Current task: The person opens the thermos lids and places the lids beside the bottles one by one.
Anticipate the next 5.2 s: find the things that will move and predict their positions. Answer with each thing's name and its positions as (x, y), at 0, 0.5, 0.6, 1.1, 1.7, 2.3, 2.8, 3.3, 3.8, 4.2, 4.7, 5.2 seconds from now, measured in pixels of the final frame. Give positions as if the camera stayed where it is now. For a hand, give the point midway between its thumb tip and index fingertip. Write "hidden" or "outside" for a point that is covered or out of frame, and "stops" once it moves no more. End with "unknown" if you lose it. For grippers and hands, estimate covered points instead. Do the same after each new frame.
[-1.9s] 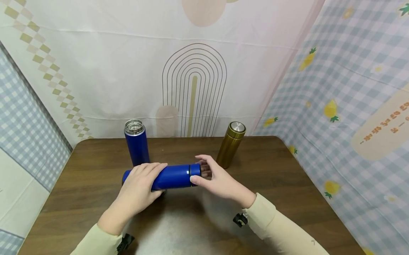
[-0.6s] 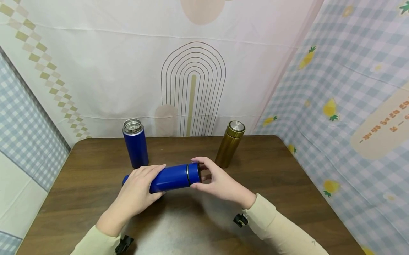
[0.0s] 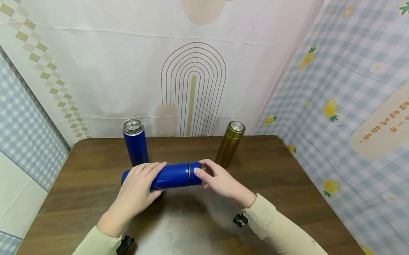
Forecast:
blue thermos bottle: (158, 177) (158, 178) (158, 178) (158, 178) (158, 179) (157, 180) (156, 176) (167, 152) (171, 147) (171, 144) stops
blue thermos lid: (196, 174) (195, 173) (195, 173) (196, 175) (196, 176) (197, 175) (201, 169) (203, 165) (201, 167) (198, 169) (191, 173) (188, 179)
left hand: (165, 176) (166, 176) (166, 176) (165, 177) (166, 177) (165, 179) (161, 175) (171, 154) (173, 146) (174, 142) (172, 143) (170, 145)
right hand: (197, 168) (195, 171) (194, 171) (197, 166) (194, 175) (195, 177) (199, 169) (201, 164) (200, 167) (195, 167) (190, 171) (188, 180)

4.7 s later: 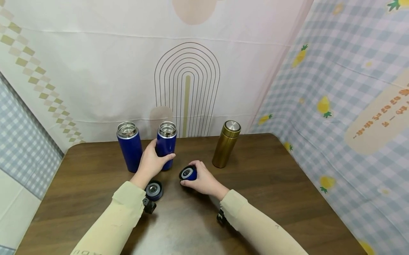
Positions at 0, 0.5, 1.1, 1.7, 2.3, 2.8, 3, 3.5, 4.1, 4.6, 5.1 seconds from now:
blue thermos lid: (189, 174) (185, 180) (186, 181) (185, 184) (185, 182) (188, 189) stops
left hand: (168, 145) (166, 147) (166, 148) (167, 148) (170, 146) (165, 146) (166, 150) (179, 155) (208, 149) (221, 145) (225, 146)
right hand: (187, 173) (185, 182) (186, 183) (184, 185) (183, 185) (189, 179) (203, 174) (230, 163) (243, 143) (239, 133) (236, 133)

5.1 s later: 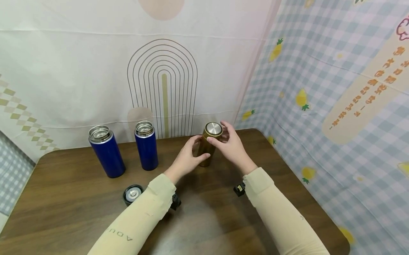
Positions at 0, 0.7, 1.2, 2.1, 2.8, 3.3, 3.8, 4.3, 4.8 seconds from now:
gold thermos bottle: (207, 148) (195, 156) (170, 170) (150, 181) (147, 184) (145, 183) (146, 189) (140, 181) (139, 182)
gold thermos lid: (213, 131) (203, 141) (190, 152) (181, 169) (179, 170) (179, 169) (174, 172) stops
left hand: (207, 145) (200, 153) (179, 168) (161, 178) (158, 179) (157, 179) (157, 186) (153, 177) (152, 178)
right hand: (216, 130) (203, 140) (190, 153) (178, 164) (176, 167) (177, 167) (170, 171) (177, 166) (175, 171)

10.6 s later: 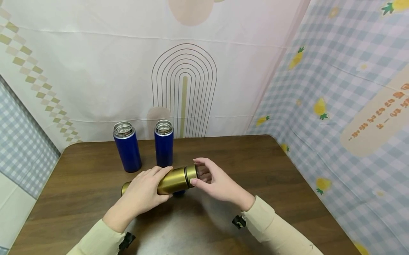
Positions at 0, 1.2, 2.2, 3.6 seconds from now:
gold thermos bottle: (157, 183) (158, 185) (160, 184) (191, 147)
gold thermos lid: (192, 176) (194, 177) (201, 173) (213, 170)
left hand: (174, 181) (174, 182) (170, 185) (193, 142)
right hand: (194, 170) (192, 176) (201, 174) (213, 168)

